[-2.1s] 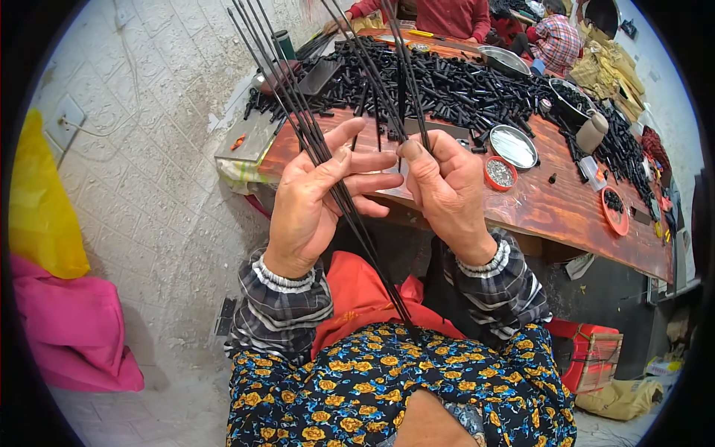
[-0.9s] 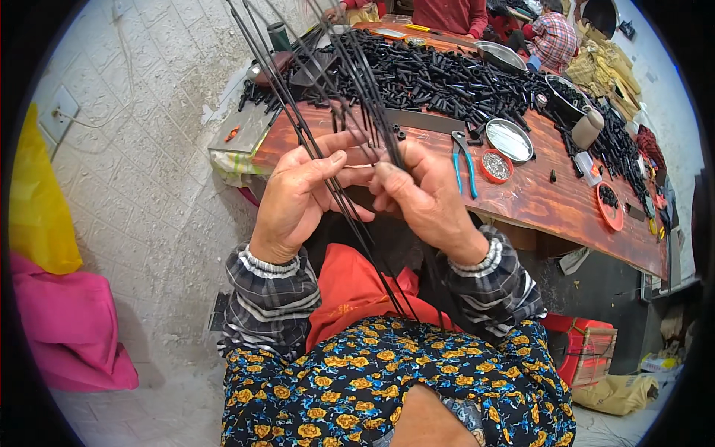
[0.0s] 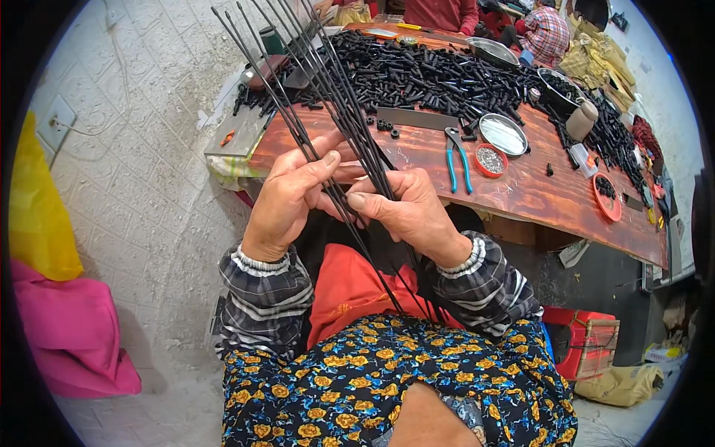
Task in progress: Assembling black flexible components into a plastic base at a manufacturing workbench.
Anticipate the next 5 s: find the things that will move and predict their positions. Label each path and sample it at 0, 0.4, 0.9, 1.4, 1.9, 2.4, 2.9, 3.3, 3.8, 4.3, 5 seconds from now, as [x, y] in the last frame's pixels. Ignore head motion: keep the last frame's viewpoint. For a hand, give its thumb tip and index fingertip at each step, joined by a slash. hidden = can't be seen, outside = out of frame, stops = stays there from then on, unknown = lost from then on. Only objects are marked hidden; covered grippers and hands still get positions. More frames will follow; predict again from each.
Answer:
bundle of black umbrella ribs: [374, 173] [373, 176] [373, 179] [407, 133] [390, 163] [394, 160] [332, 183] [312, 164] [363, 128] [427, 159] [433, 75]
single black umbrella rib: hidden hidden hidden hidden hidden hidden [565, 92] [578, 145] [568, 175] stops
left hand: [331, 151]/[350, 131] [334, 152]/[346, 136] [334, 151]/[351, 138] [279, 154]/[308, 142] [378, 127]/[401, 125] [400, 133]/[412, 123] [327, 149]/[349, 123] [307, 139]/[325, 116] [391, 122]/[397, 96] [450, 134]/[460, 105] [450, 44]/[465, 45]
right hand: [355, 196]/[348, 198] [357, 193]/[344, 196] [353, 199]/[351, 204] [383, 140]/[393, 153] [388, 190]/[388, 178] [419, 195]/[425, 206] [558, 116]/[545, 116] [574, 150]/[572, 156] [500, 194]/[501, 200] [431, 220]/[409, 215] [416, 126]/[418, 137]

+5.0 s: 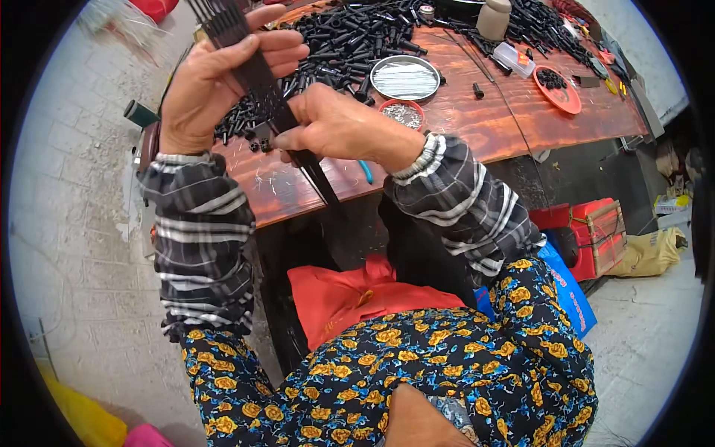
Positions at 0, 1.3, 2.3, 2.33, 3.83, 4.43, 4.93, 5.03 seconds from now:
bundle of black umbrella ribs: [259, 84] [308, 180] [317, 175] [317, 175] [313, 173] [313, 180] stops
left hand: [249, 38]/[282, 18] [259, 132]/[273, 106] [277, 142]/[293, 123] [277, 143]/[294, 124] [275, 131]/[293, 114] [281, 116]/[295, 96] [284, 119]/[300, 108] [281, 118]/[297, 108]
right hand: [278, 150]/[290, 157] [349, 236]/[352, 232] [319, 118]/[331, 114] [318, 117]/[330, 113] [381, 67]/[381, 64] [410, 77]/[408, 77] stops

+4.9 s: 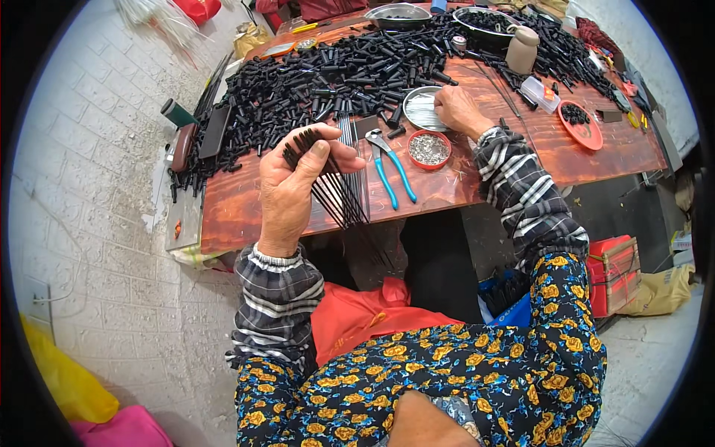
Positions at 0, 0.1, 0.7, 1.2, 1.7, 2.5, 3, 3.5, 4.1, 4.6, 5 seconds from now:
thin silver wire: hidden [429, 107] [339, 130] [330, 126] [327, 126] [321, 123] [323, 119] [319, 120] [311, 130] [310, 132] [314, 127]
right hand: [439, 106]/[438, 105] [440, 106]/[438, 104] [366, 131]/[351, 123] [366, 128]/[341, 118] [366, 127]/[335, 120] [359, 112]/[330, 117] [351, 111]/[334, 112] [355, 106]/[328, 106] [349, 113]/[295, 121] [354, 110]/[291, 125] [358, 105]/[299, 121]

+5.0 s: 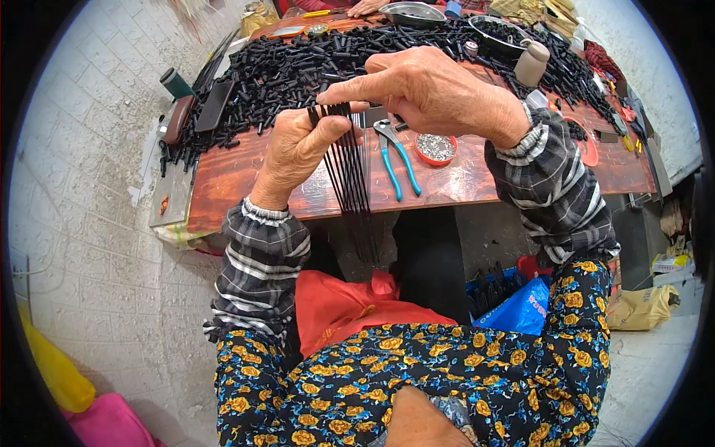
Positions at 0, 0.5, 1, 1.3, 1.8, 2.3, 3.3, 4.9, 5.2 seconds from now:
bundle of black umbrella ribs: [353, 196] [356, 192] [351, 184] [343, 174] [343, 232] [349, 221] stops
thin silver wire: [338, 105] [345, 98] [338, 98] [335, 118] [315, 330] [310, 260] [312, 326] [285, 311] [286, 316]
thin silver wire: hidden hidden hidden hidden hidden [442, 104] [363, 111] [350, 113] [345, 113]
left hand: [347, 117]/[361, 111] [362, 114]/[369, 117] [350, 103]/[364, 105] [325, 126]/[326, 98] [363, 164]/[364, 131] [372, 163]/[360, 129] stops
right hand: [386, 90]/[325, 96] [363, 87]/[311, 51] [360, 202]/[370, 180] [334, 200]/[342, 187] [347, 248]/[351, 237] [449, 107]/[449, 102] [378, 112]/[367, 108] [375, 107]/[357, 110] [357, 105]/[345, 102]

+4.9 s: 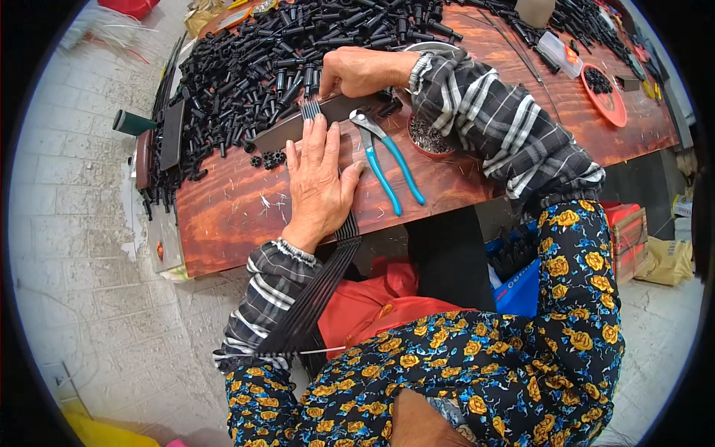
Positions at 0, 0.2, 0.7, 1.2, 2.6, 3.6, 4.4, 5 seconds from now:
thin silver wire: [297, 353] [299, 358] [276, 272] hidden hidden hidden hidden [283, 334]
thin silver wire: hidden hidden hidden [423, 55] [325, 93] [319, 96] [315, 97] [311, 99]
right hand: [347, 88]/[326, 95] [324, 91]/[309, 89] [429, 69]/[425, 58] [432, 56]/[431, 54] [354, 92]/[325, 91] [352, 87]/[321, 92] [343, 86]/[316, 93] [339, 88]/[314, 94]

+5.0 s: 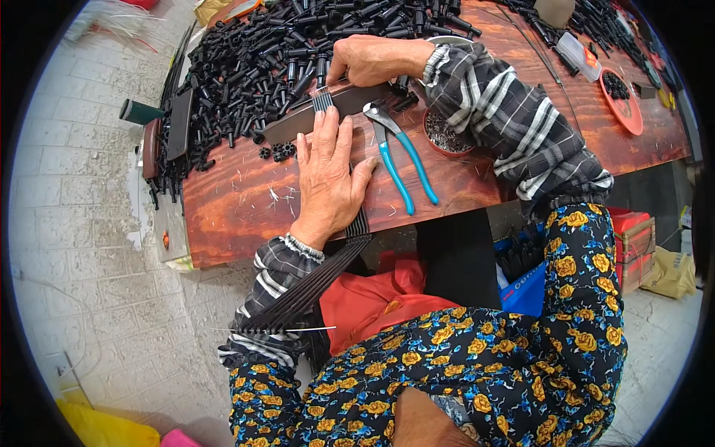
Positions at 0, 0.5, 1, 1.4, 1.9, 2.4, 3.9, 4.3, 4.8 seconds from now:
bundle of black umbrella ribs: [356, 238] [356, 236] [348, 222] [336, 209] [370, 153] [368, 298] [401, 248] [372, 242] [364, 234]
thin silver wire: [288, 330] [293, 314] [316, 233] hidden hidden hidden hidden hidden hidden
thin silver wire: [320, 98] [320, 97] hidden hidden hidden [400, 351] hidden hidden hidden
thin silver wire: [325, 89] [315, 92] hidden hidden hidden [398, 346] hidden hidden hidden
left hand: [369, 163]/[348, 122] [370, 161]/[348, 119] [365, 158]/[351, 117] [373, 146]/[365, 116] [320, 42]/[379, 74] [363, 261]/[393, 263] [380, 262]/[380, 241] [414, 290]/[416, 286] [325, 265]/[330, 252]
right hand: [354, 79]/[328, 85] [335, 80]/[311, 75] [379, 265]/[343, 231] [343, 254]/[337, 230] [76, 117]/[232, 45] [154, 167]/[207, 161] [327, 241]/[247, 106] [352, 273]/[379, 254] [358, 270]/[370, 245]

